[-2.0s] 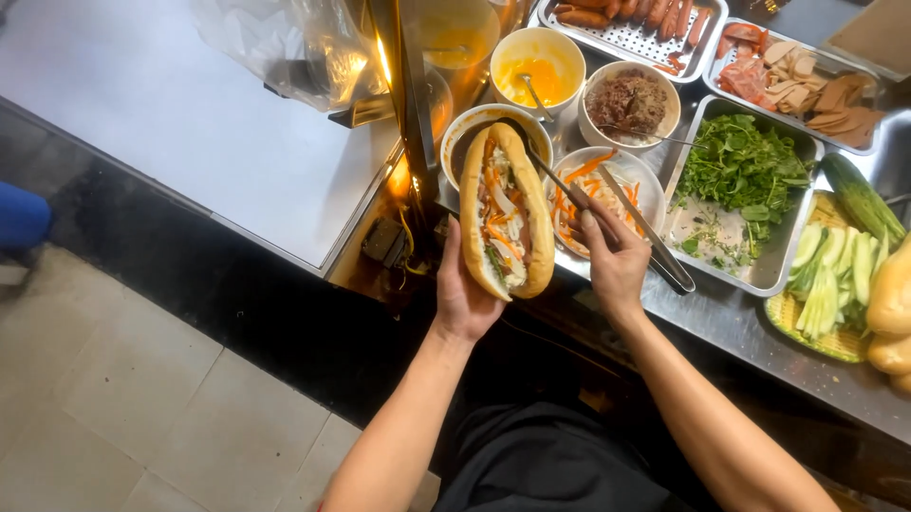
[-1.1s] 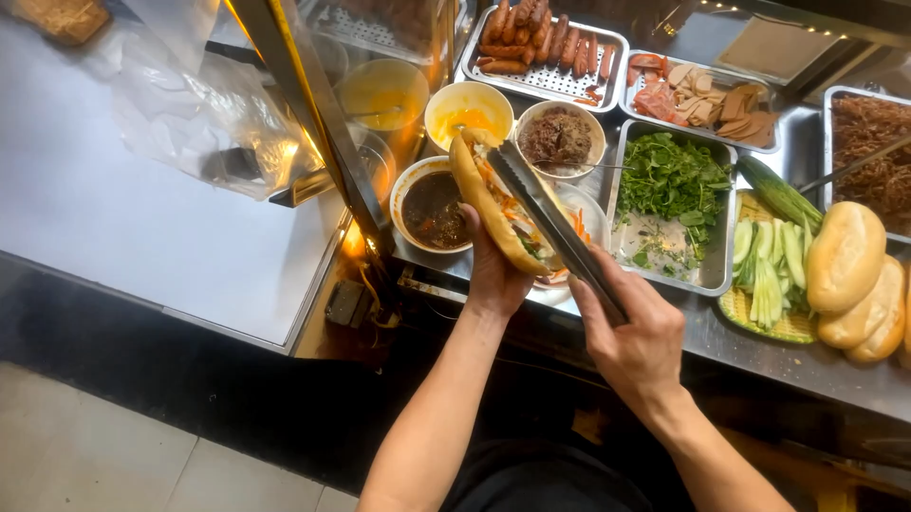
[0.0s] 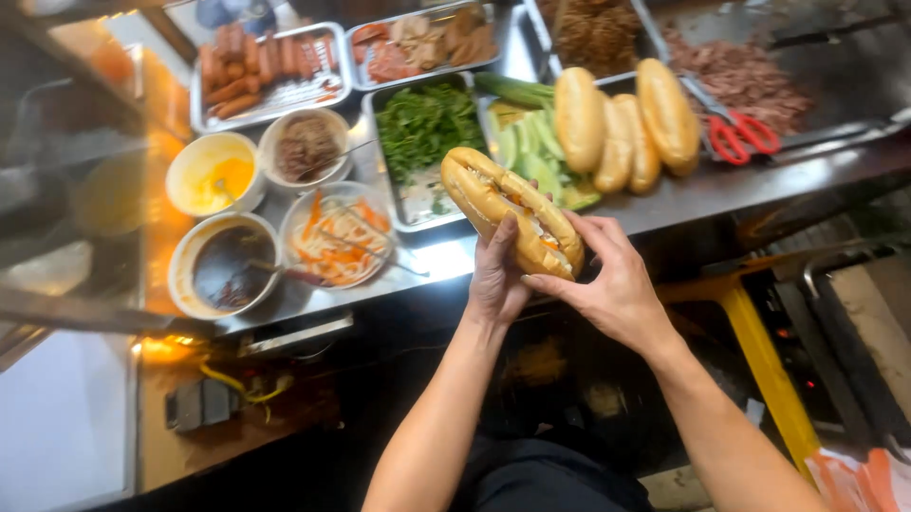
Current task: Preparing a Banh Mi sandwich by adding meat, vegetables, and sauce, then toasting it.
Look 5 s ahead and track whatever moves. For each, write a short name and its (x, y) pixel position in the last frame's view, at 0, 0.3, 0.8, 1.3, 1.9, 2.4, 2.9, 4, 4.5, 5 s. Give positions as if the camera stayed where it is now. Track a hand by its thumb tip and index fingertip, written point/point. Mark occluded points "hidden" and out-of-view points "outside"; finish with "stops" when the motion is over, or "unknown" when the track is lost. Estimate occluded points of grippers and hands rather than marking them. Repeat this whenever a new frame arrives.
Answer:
filled baguette sandwich: (511, 213) (795, 220) outside (873, 423) outside hidden hidden hidden hidden hidden
steel sandwich press lid: hidden outside outside outside outside outside (901, 342) (907, 324) stops
left hand: (520, 207)/(515, 183) (833, 229)/(805, 206) outside (864, 317)/(863, 305) outside outside/(903, 299) (843, 305)/(824, 305) outside outside outside
right hand: (531, 281)/(561, 210) (793, 289)/(830, 251) outside (862, 450)/(870, 456) outside (874, 403)/(871, 411) outside/(898, 483) unknown

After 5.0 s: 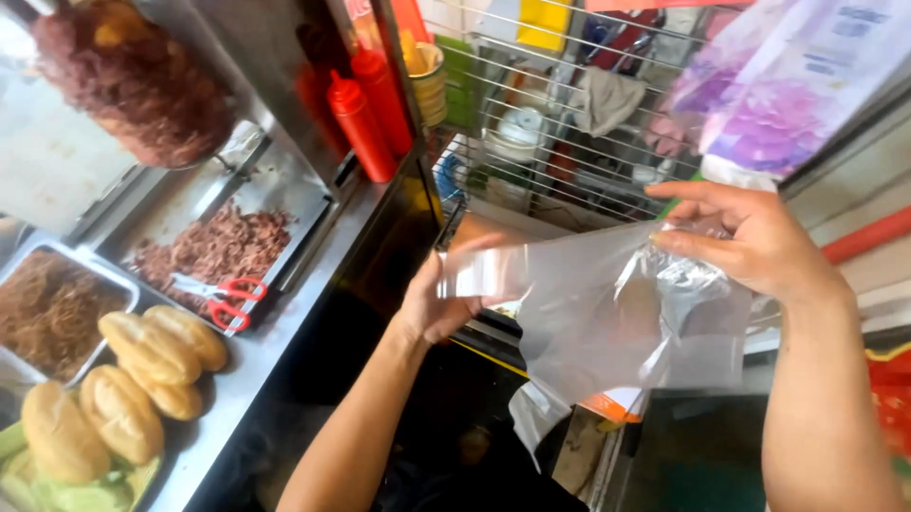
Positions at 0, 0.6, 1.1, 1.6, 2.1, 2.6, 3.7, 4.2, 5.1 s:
clear plastic bag: (626, 313) (486, 341) (465, 365) (472, 289) (530, 271) (519, 282) (19, 452) outside hidden
white paper napkin: (740, 175) (740, 175) (740, 175) (740, 175) (740, 175) (706, 196) (70, 429) hidden hidden
left hand: (437, 256)/(502, 240) (439, 377)/(461, 343) (433, 339)/(431, 333) (425, 229)/(416, 249) (485, 262)/(480, 260) (484, 249)/(477, 259) outside outside unknown
right hand: (663, 246)/(649, 195) (498, 252)/(488, 220) (463, 310)/(473, 295) (526, 322)/(556, 277) (685, 198)/(678, 195) (698, 205)/(687, 214) (74, 427)/(62, 394) outside (819, 161)/(826, 143)

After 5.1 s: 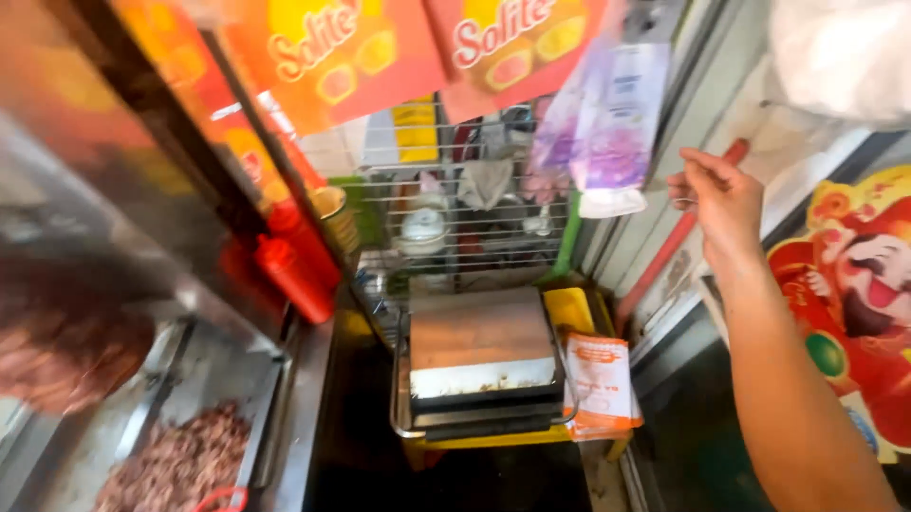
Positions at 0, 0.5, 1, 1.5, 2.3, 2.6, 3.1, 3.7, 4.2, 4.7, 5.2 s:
clear plastic bag: hidden hidden (866, 59) outside (584, 335) (596, 318) (548, 311) (515, 322) (524, 345) (529, 367) (481, 376)
white paper napkin: (612, 203) (612, 203) (612, 203) (612, 203) (612, 203) (612, 203) (612, 203) (612, 203) (612, 203) (591, 228) (501, 340)
right hand: (688, 163)/(683, 152) (843, 55)/(910, 17) (830, 46)/outside (795, 89)/(774, 85) (598, 252)/(585, 243) (617, 254)/(596, 215) (587, 254)/(585, 221) (571, 337)/(569, 256) (603, 227)/(588, 233) (593, 242)/(594, 244) (507, 332)/(504, 339)

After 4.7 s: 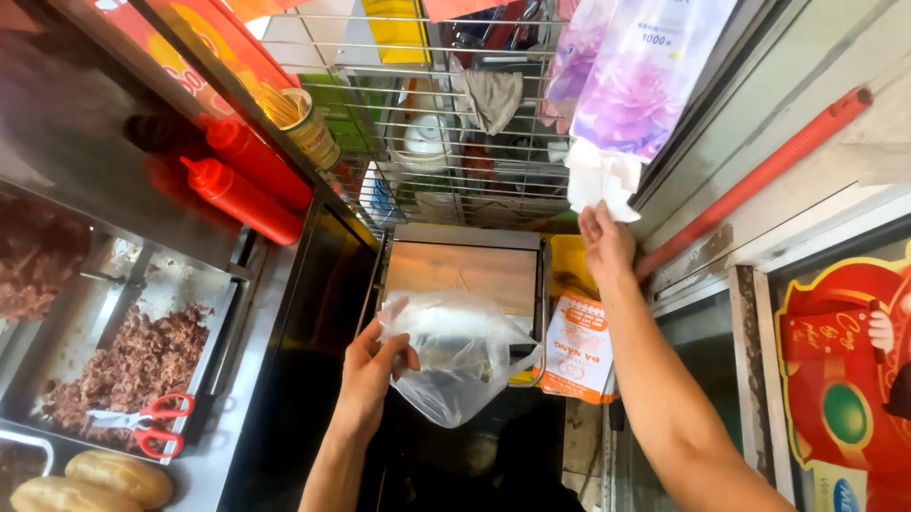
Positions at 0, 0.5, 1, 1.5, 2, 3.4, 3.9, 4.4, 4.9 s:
clear plastic bag: (455, 358) (405, 354) (179, 414) outside stops
white paper napkin: (602, 185) (430, 323) hidden hidden hidden hidden hidden hidden hidden
orange and white paper sleeve: (581, 348) (581, 348) (581, 348) (581, 348) (581, 348) (576, 346) (367, 377) outside outside
left hand: (406, 336)/(408, 300) (384, 359)/(363, 321) outside outside (202, 465)/(218, 470) (570, 382)/(561, 335) (330, 380)/(339, 362) outside outside
right hand: (599, 203)/(601, 205) (440, 315)/(437, 321) outside/(92, 500) outside (455, 317)/(474, 330) (588, 323)/(586, 304) (364, 348)/(367, 336) outside outside

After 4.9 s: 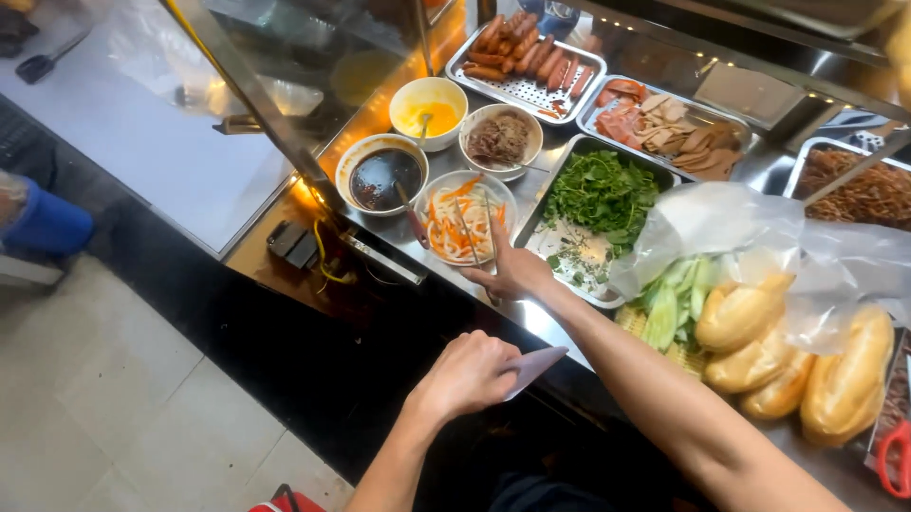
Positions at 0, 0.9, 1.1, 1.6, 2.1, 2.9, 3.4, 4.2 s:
metal tongs: (480, 239) outside outside outside outside outside outside outside
orange and white paper sleeve: (532, 370) outside outside outside outside outside outside outside
left hand: (512, 372)/(499, 381) outside outside outside outside outside outside outside
right hand: (462, 277)/(492, 221) outside outside outside outside outside outside outside

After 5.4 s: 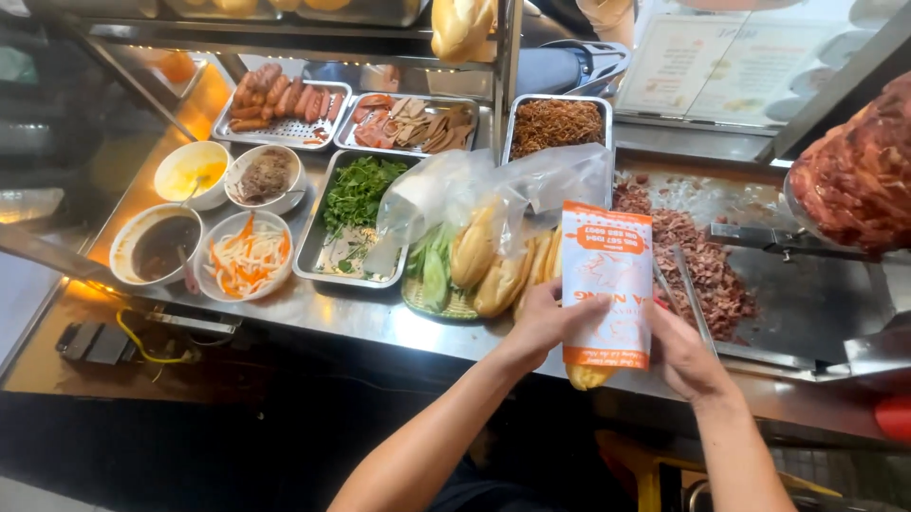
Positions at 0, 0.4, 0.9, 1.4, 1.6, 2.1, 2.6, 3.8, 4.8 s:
toasted ridged baguette sandwich: (595, 324) (569, 287) hidden hidden hidden hidden hidden hidden hidden
clear plastic bag: (555, 182) (556, 194) (612, 219) (575, 198) (583, 203) (650, 175) (596, 1) (578, 35) (579, 16)
orange and white paper sleeve: (606, 284) (553, 257) (596, 227) (537, 188) (547, 191) (615, 167) (596, 1) (573, 39) (577, 26)
left hand: (616, 302)/(598, 298) (495, 215)/(496, 221) (506, 229)/(503, 237) (501, 176)/(511, 124) (492, 138)/(496, 130) (604, 41)/(619, 36) (490, 220)/(473, 209) (480, 257)/(477, 253) (488, 260)/(485, 253)
right hand: (640, 298)/(621, 286) (575, 258)/(562, 264) (589, 224)/(590, 224) (523, 223)/(538, 196) (629, 246)/(616, 228) (626, 71)/(593, 44) outside outside outside

